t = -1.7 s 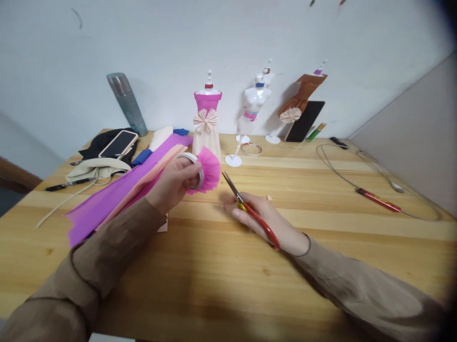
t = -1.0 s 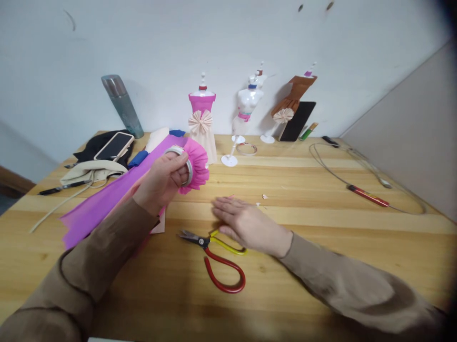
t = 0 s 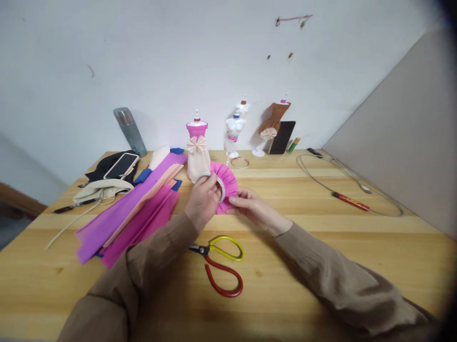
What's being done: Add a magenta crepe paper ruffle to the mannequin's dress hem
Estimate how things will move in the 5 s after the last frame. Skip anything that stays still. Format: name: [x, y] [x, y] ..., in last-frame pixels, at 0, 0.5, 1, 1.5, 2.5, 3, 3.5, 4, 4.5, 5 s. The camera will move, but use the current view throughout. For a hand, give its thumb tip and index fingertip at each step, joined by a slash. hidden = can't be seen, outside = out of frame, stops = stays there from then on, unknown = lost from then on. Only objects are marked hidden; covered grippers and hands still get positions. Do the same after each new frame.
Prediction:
white tape roll: [212, 190] [218, 190] [224, 194] [219, 191] [222, 193] [221, 192] [222, 193] [221, 192] [220, 190] [216, 191]
left hand: [218, 173]/[212, 179] [221, 175]/[218, 181] [233, 185]/[229, 187] [232, 184]/[226, 189] [237, 190]/[233, 195] [235, 189]/[228, 194] [236, 190]/[229, 196] [235, 191]/[228, 196] [230, 183]/[222, 189] [222, 179]/[214, 184]
right hand: [227, 199]/[223, 195] [227, 196]/[228, 197] [229, 201]/[229, 196] [239, 183]/[235, 184] [235, 183]/[239, 190] [237, 186]/[240, 189] [238, 181]/[239, 187] [245, 174]/[240, 185] [238, 185]/[238, 191] [235, 186]/[236, 192]

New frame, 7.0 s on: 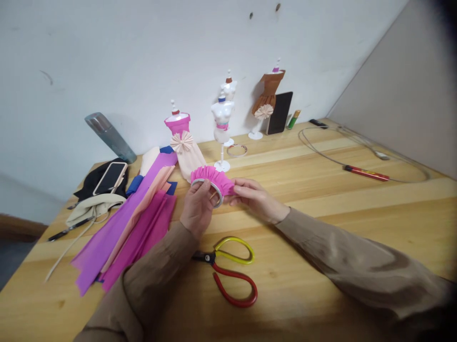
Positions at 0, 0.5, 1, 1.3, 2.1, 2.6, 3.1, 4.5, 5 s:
white tape roll: [207, 193] [214, 194] [217, 195] [219, 196] [213, 196] [223, 213] [236, 195] [236, 193] [231, 193]
magenta crepe paper ruffle: [216, 179] [225, 182] [228, 182] [230, 185] [225, 183] [242, 227] [229, 214] [233, 212] [225, 209]
left hand: [214, 179]/[207, 187] [224, 184]/[217, 191] [236, 198]/[228, 199] [241, 206]/[239, 208] [233, 203]/[230, 212] [228, 234]/[222, 240] [210, 186]/[213, 182] [223, 199]/[220, 207] [218, 193]/[213, 198]
right hand: [231, 189]/[225, 191] [243, 176]/[232, 186] [242, 177]/[233, 182] [241, 179]/[236, 185] [251, 248]/[252, 250] [226, 197]/[220, 191] [238, 188]/[235, 183] [237, 186]/[237, 184] [233, 190]/[228, 183]

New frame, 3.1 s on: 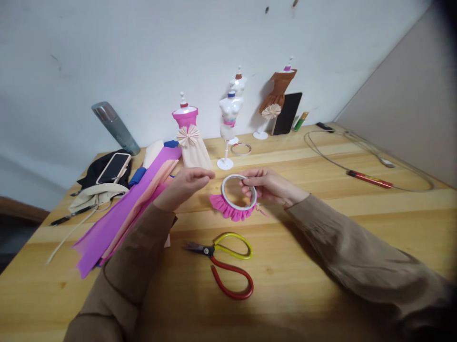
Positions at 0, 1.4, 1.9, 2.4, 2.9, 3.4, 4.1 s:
white tape roll: [239, 192] [238, 190] [233, 190] [235, 182] [235, 181] [225, 170] [225, 168]
magenta crepe paper ruffle: [230, 210] [234, 208] [226, 205] [227, 196] [229, 197] [217, 185] [211, 182]
left hand: [214, 181]/[217, 177] [225, 195]/[221, 202] [221, 188]/[215, 193] [212, 182]/[208, 186] [211, 184]/[212, 185] [196, 181]/[198, 183] [191, 179]/[190, 182]
right hand: [241, 185]/[238, 179] [240, 183]/[240, 181] [236, 187]/[231, 180] [241, 180]/[239, 178] [241, 179]/[239, 173] [232, 166]/[236, 158] [232, 163]/[233, 159]

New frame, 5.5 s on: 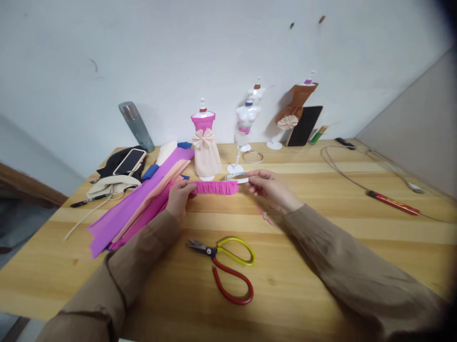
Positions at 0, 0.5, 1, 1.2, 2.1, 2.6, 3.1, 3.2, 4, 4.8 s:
scissors with red and yellow handles: [223, 262] [223, 262] [223, 262] [223, 262] [223, 262] [223, 262] [223, 262] [223, 262] [229, 265] [246, 184]
white tape roll: [239, 179] [241, 175] [239, 177] [238, 182] [236, 191] stops
magenta crepe paper ruffle: [216, 188] [216, 183] [215, 184] [211, 187] [209, 188] [205, 190] [206, 193] stops
left hand: [199, 185]/[195, 190] [197, 179]/[196, 183] [196, 179]/[195, 183] [196, 179]/[194, 184] [197, 182]/[193, 188] [193, 180]/[188, 185] [192, 183]/[192, 184] stops
right hand: [247, 180]/[246, 176] [246, 179]/[247, 174] [245, 182]/[245, 175] [243, 190]/[242, 184] [226, 162]/[225, 160] [238, 201]/[236, 204] [242, 198]/[241, 201] [241, 198]/[240, 201] [245, 270]/[217, 252] [242, 181]/[239, 182]

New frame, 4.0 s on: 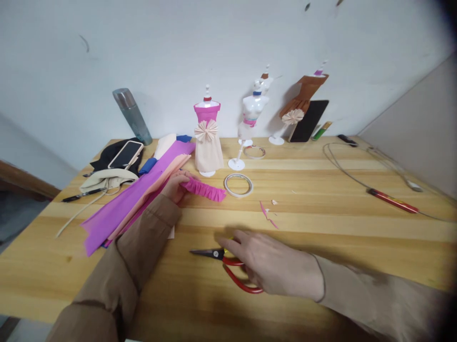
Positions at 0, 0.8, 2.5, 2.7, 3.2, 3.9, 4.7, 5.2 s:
scissors with red and yellow handles: [230, 262] [248, 180] [258, 195] [252, 216] [256, 211] [249, 213] stops
white tape roll: [238, 185] [238, 185] [239, 181] [229, 196] [252, 177] stops
magenta crepe paper ruffle: [204, 190] [203, 189] [199, 186] [198, 186] [196, 186] [204, 190] [206, 191] [212, 182]
left hand: [190, 181]/[190, 181] [189, 179]/[189, 181] [186, 176]/[183, 179] [187, 175]/[185, 178] [186, 177]/[184, 178] [192, 177]/[191, 180] [189, 175]/[188, 179] [200, 179]/[198, 181]
right hand: [247, 268]/[218, 249] [244, 177]/[241, 178] [256, 198]/[245, 192] [252, 224]/[235, 205] [252, 210]/[252, 203] [228, 166]/[214, 176] [221, 196]/[219, 194] [226, 181]/[228, 182]

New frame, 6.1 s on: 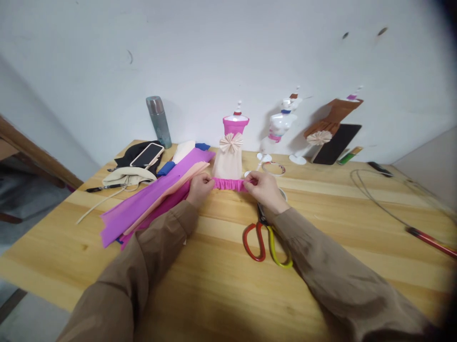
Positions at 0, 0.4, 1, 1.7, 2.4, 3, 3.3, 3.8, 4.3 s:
magenta crepe paper ruffle: [228, 184] [229, 183] [228, 184] [228, 182] [229, 190] [229, 186] [230, 189] [244, 195] [254, 205]
left hand: [213, 182]/[211, 185] [213, 181]/[212, 185] [211, 181]/[212, 184] [212, 180]/[212, 184] [215, 185]/[214, 188] [217, 180]/[213, 182] [216, 181]/[212, 182] [225, 184]/[219, 188] [229, 196]/[232, 197]
right hand: [246, 183]/[246, 186] [243, 182]/[245, 185] [242, 180]/[246, 184] [241, 179]/[245, 183] [242, 184]/[245, 188] [242, 183]/[247, 187] [240, 187]/[246, 190] [253, 188]/[262, 196] [278, 217]/[272, 215]

